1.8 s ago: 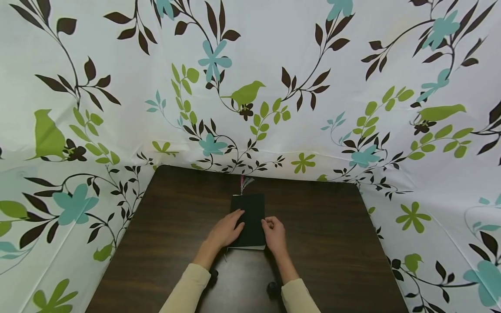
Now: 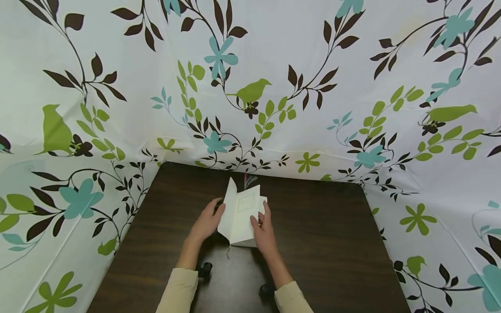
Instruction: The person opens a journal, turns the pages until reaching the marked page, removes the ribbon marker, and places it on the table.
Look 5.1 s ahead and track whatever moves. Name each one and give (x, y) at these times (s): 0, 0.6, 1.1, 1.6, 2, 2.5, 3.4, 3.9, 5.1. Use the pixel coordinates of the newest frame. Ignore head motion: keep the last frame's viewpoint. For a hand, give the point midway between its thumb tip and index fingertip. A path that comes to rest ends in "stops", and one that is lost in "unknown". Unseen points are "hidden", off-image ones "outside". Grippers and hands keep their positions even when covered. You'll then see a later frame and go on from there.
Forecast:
left hand: (220, 202) (215, 203) (214, 211) (208, 214) (203, 216) (203, 216) (200, 216) (200, 216) (202, 211)
right hand: (255, 211) (230, 220) (219, 231) (233, 231) (241, 238) (241, 238) (238, 240) (237, 234) (222, 233)

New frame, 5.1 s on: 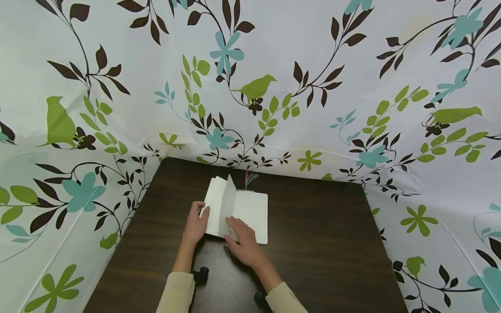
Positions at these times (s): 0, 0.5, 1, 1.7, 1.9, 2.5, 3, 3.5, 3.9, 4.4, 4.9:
right hand: (223, 230) (216, 236) (241, 233) (244, 236) (244, 237) (248, 237) (251, 221) (223, 233) (225, 234) (238, 237) (243, 236)

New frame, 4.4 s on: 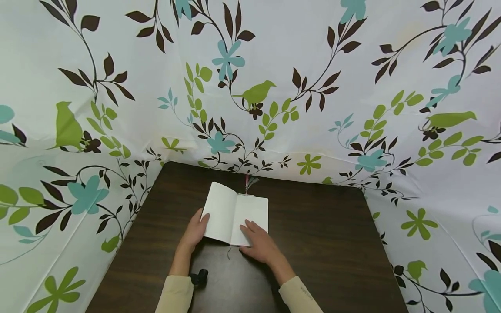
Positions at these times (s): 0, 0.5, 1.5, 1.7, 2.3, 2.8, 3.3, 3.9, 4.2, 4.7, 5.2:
cream bookmark with pink tassel: hidden hidden (246, 218) (246, 218) (246, 218) (243, 218) (242, 217) (242, 218) (243, 216) (268, 208) (279, 213)
right hand: (238, 240) (244, 239) (244, 221) (231, 229) (221, 237) (243, 223) (243, 222) (249, 221) (247, 224) (273, 216) (286, 219)

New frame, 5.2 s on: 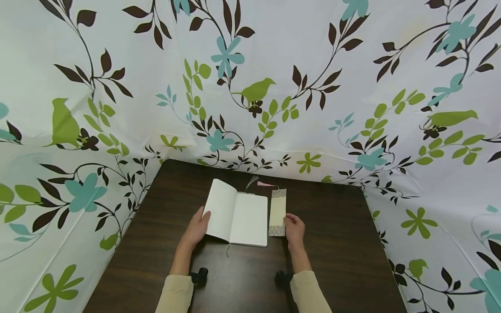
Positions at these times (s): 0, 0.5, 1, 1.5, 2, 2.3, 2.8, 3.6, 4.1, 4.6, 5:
right hand: (285, 218) (278, 218) (252, 225) (241, 238) (241, 241) (243, 244) (252, 241) (237, 224) (218, 236) (220, 238) (236, 240)

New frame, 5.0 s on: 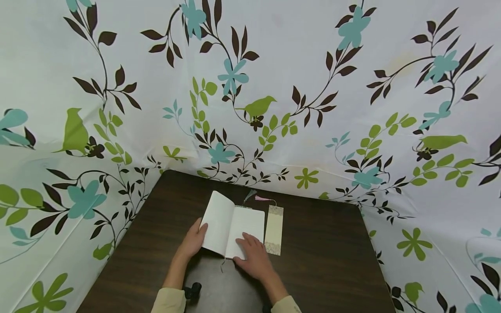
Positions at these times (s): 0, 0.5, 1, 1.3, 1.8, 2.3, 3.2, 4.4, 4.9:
right hand: (232, 253) (235, 255) (240, 259) (241, 260) (254, 245) (243, 237) (218, 251) (234, 253) (238, 257)

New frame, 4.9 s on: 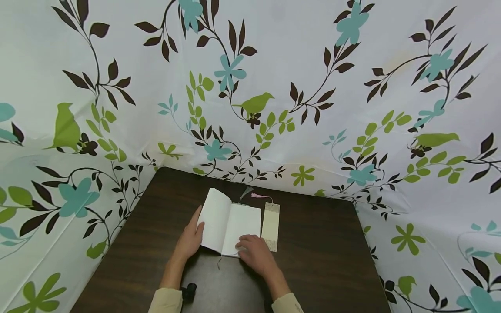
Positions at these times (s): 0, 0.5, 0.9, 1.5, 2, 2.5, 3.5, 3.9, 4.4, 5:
right hand: (235, 254) (238, 251) (246, 232) (221, 239) (211, 249) (219, 249) (236, 249) (241, 248) (247, 240) (237, 232)

